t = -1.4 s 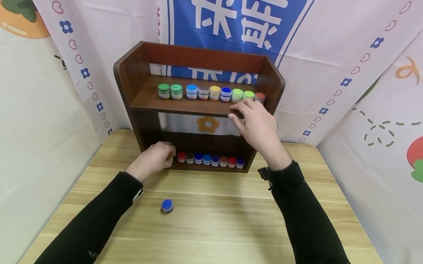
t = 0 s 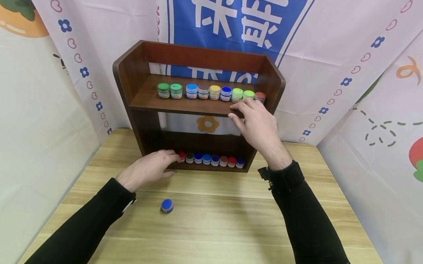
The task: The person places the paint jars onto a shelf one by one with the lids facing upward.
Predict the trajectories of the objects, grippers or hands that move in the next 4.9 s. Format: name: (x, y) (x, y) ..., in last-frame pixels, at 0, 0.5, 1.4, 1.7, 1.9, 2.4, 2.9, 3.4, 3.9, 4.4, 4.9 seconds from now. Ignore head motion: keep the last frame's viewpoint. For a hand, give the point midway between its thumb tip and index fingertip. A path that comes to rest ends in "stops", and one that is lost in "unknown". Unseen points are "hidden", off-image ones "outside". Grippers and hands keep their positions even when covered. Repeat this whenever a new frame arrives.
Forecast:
paint jar with blue lid: (167, 206) (167, 206) (167, 205) (167, 205) (167, 204) (171, 191) (172, 178) (167, 158) (155, 131) (147, 101) hidden
left hand: (172, 168) (175, 188) (165, 209) (163, 210) (163, 209) (171, 194) (172, 181) (167, 159) (155, 131) (144, 100) unknown

